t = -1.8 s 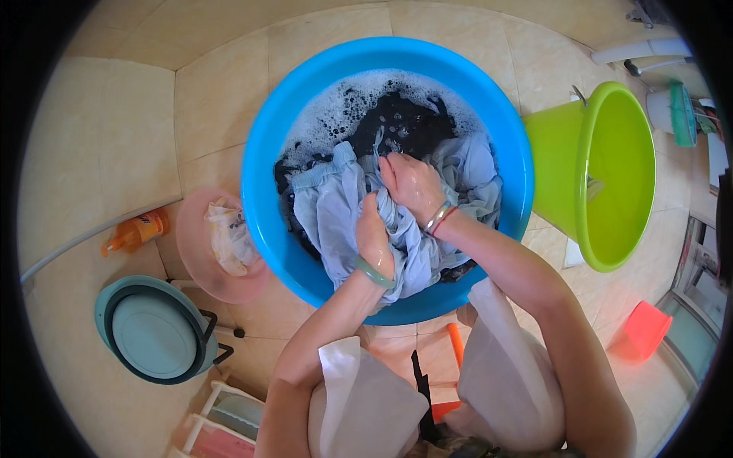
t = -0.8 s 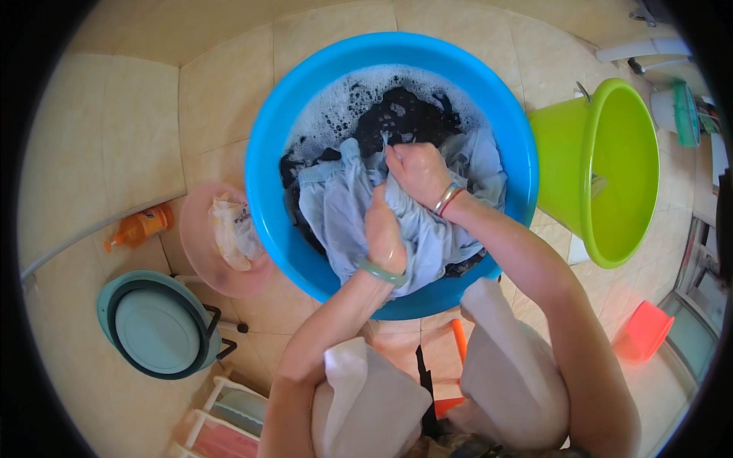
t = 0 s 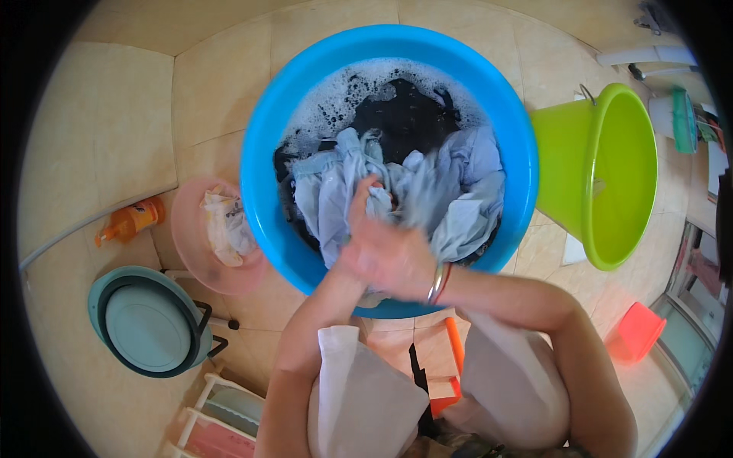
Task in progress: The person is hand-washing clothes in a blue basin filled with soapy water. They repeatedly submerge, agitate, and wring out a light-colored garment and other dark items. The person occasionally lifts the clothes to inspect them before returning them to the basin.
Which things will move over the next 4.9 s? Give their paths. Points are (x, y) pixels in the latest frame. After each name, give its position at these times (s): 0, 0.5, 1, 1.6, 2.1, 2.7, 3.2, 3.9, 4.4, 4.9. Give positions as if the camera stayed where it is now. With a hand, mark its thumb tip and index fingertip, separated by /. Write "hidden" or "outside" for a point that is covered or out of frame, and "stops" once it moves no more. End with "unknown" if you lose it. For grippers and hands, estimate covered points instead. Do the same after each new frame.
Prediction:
light blue garment: (395, 200) (400, 209) (402, 209) (401, 209) (401, 211) (398, 207) (401, 211) (402, 222) (403, 238) (412, 195)
left hand: (373, 182)/(386, 177) (373, 161)/(398, 161) (385, 185)/(401, 182) (384, 189)/(399, 187) (393, 179)/(408, 180) (379, 186)/(390, 178) (373, 185)/(385, 209) (428, 221)/(425, 155) (351, 294)/(356, 252) (311, 137)/(347, 125)
right hand: (359, 233)/(372, 230) (412, 155)/(416, 158) (391, 154)/(400, 165) (391, 161)/(400, 171) (420, 144)/(419, 154) (376, 189)/(388, 194) (395, 188)/(407, 189) (456, 201)/(457, 206) (471, 237)/(478, 135) (456, 150)/(458, 106)

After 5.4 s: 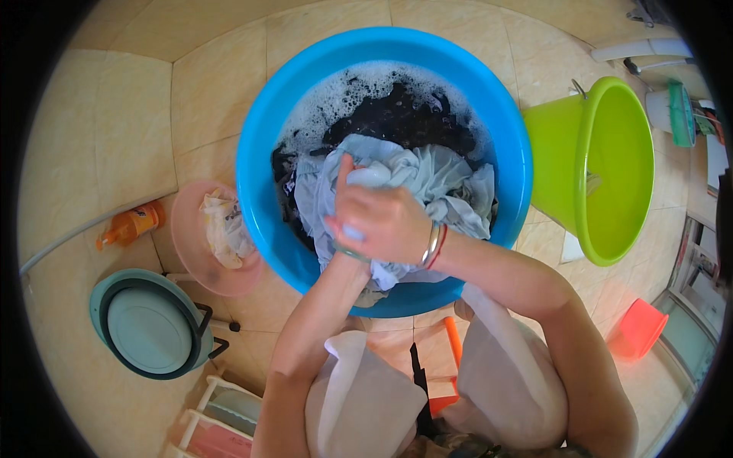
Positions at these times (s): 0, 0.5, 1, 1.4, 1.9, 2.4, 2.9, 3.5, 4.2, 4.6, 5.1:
light blue garment: (393, 200) (396, 205) (394, 207) (398, 211) (397, 206) (400, 205) (400, 215) (400, 212) (395, 205) stops
left hand: (361, 163)/(388, 164) (368, 187)/(383, 178) (387, 206)/(391, 201) (364, 164)/(385, 167) (355, 151)/(361, 175) (356, 166)/(369, 170) (370, 154)/(397, 162) (382, 152)/(395, 164) (373, 158)/(378, 122) (371, 139)/(366, 132) (368, 149)/(365, 134)
right hand: (336, 226)/(352, 223) (353, 233)/(362, 226) (353, 244)/(363, 242) (417, 139)/(419, 145) (337, 271)/(339, 250) (346, 241)/(360, 239) (424, 130)/(408, 142) (425, 115)/(425, 128) (402, 168)/(383, 138) (399, 157)/(392, 138) (400, 142)/(392, 123)

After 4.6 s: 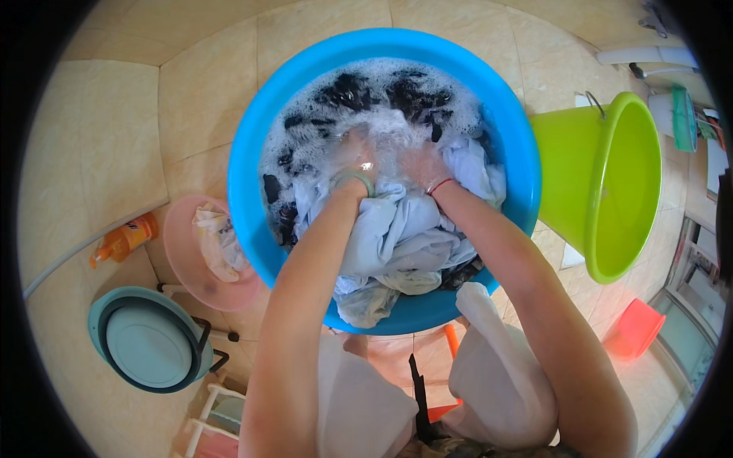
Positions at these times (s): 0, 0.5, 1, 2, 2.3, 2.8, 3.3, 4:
left hand: (371, 144)/(365, 136) (367, 154)/(364, 137) (362, 150)/(380, 127) (382, 172)/(359, 142) (361, 153)/(353, 148) (372, 156)/(391, 146) (371, 176)/(396, 174) (368, 176)/(385, 172)
right hand: (400, 164)/(393, 142) (402, 147)/(393, 126) (344, 257)/(336, 241) (393, 157)/(399, 132) (391, 144)/(397, 127) (340, 270)/(340, 253) (382, 158)/(395, 165) (401, 138)/(405, 136)

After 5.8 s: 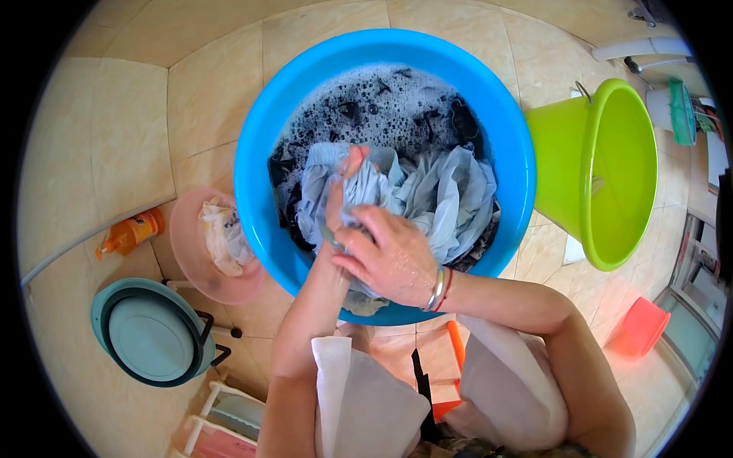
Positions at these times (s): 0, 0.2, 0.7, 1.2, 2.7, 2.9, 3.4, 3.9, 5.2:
light blue garment: (395, 208) (400, 207) (396, 207) (405, 221) (396, 211) (397, 208) (396, 207) (395, 206) (401, 206)
left hand: (346, 155)/(367, 147) (380, 171)/(378, 177) (364, 184)/(372, 189) (416, 238)/(412, 220) (326, 148)/(370, 171) (329, 150)/(370, 181) (344, 148)/(373, 166) (342, 151)/(368, 172) (364, 159)/(376, 187)
right hand: (341, 252)/(344, 234) (345, 218)/(358, 214) (344, 224)/(357, 222) (467, 235)/(465, 229) (345, 283)/(335, 262) (335, 269)/(355, 256) (360, 256)/(354, 234) (353, 286)/(343, 260) (352, 253)/(367, 241)

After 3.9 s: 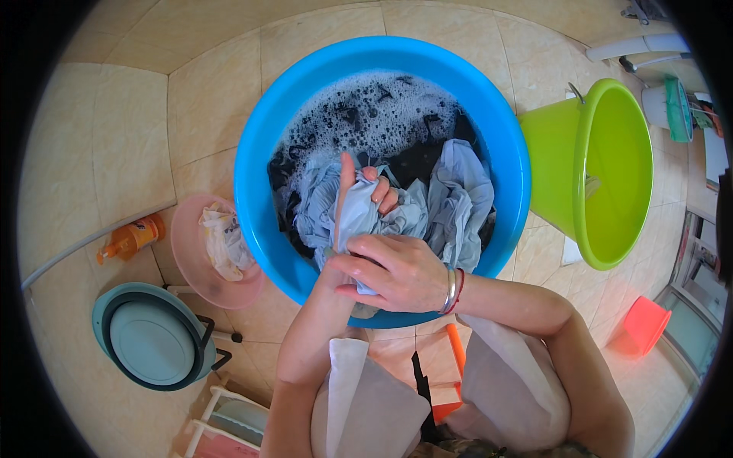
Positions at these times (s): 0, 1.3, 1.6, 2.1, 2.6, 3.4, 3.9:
left hand: (340, 158)/(366, 178) (361, 165)/(373, 193) (378, 182)/(392, 182) (376, 188)/(389, 185) (377, 194)/(390, 188) (382, 200)/(390, 192) (387, 201)/(396, 199)
right hand: (352, 290)/(343, 264) (351, 258)/(366, 246) (382, 178)/(393, 179) (375, 177)/(386, 179) (370, 186)/(381, 186) (364, 231)/(376, 226) (371, 219)/(383, 213)

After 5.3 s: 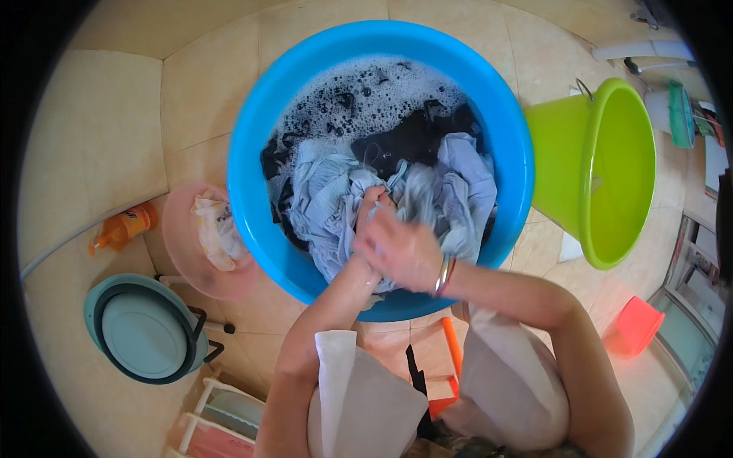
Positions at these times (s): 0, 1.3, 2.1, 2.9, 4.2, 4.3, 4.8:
left hand: (376, 186)/(385, 194) (378, 185)/(375, 206) (372, 187)/(375, 204) (375, 157)/(394, 157) (371, 164)/(390, 158) (372, 163)/(391, 158) (371, 156)/(398, 152)
right hand: (363, 238)/(374, 231) (354, 250)/(367, 242) (361, 231)/(372, 224) (383, 141)/(391, 142) (368, 189)/(379, 191) (360, 209)/(373, 210) (366, 195)/(382, 199)

